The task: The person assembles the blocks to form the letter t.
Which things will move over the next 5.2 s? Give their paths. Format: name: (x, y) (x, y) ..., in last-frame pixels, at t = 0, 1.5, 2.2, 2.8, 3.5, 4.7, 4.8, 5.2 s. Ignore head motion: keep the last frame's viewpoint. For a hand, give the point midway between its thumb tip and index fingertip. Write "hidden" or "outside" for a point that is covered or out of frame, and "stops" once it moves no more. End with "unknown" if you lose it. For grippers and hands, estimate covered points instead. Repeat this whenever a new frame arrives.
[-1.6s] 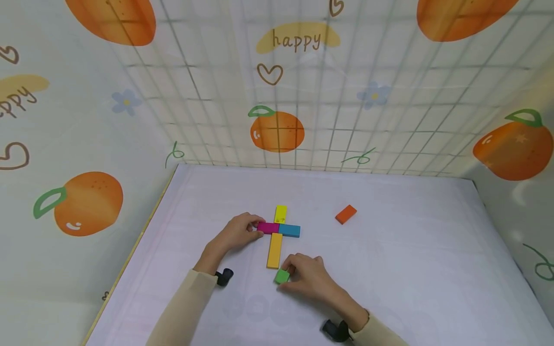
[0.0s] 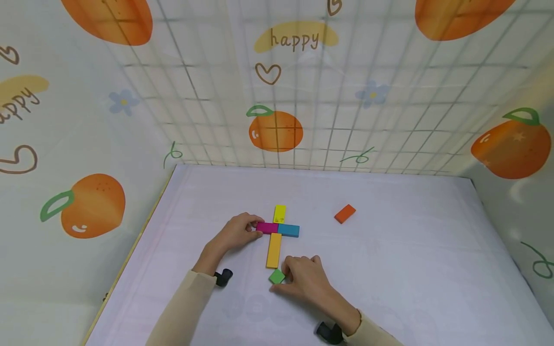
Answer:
right hand: (276, 282) (309, 249) (336, 222) (345, 211) (343, 214) stops

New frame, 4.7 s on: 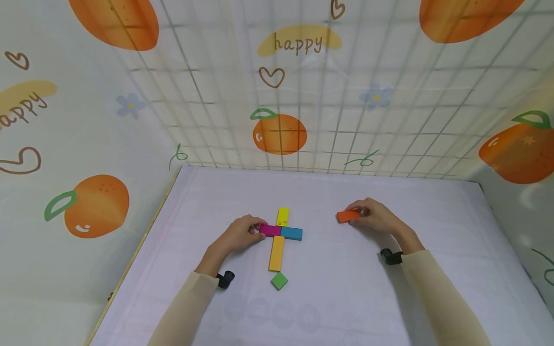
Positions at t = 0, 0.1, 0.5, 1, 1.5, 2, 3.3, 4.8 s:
red-orange rectangular block: (348, 216) (348, 216) (348, 217) (348, 221) (344, 234) (339, 245) (317, 266) hidden
right hand: (347, 217) (348, 217) (348, 218) (348, 222) (343, 235) (338, 246) (315, 268) unknown

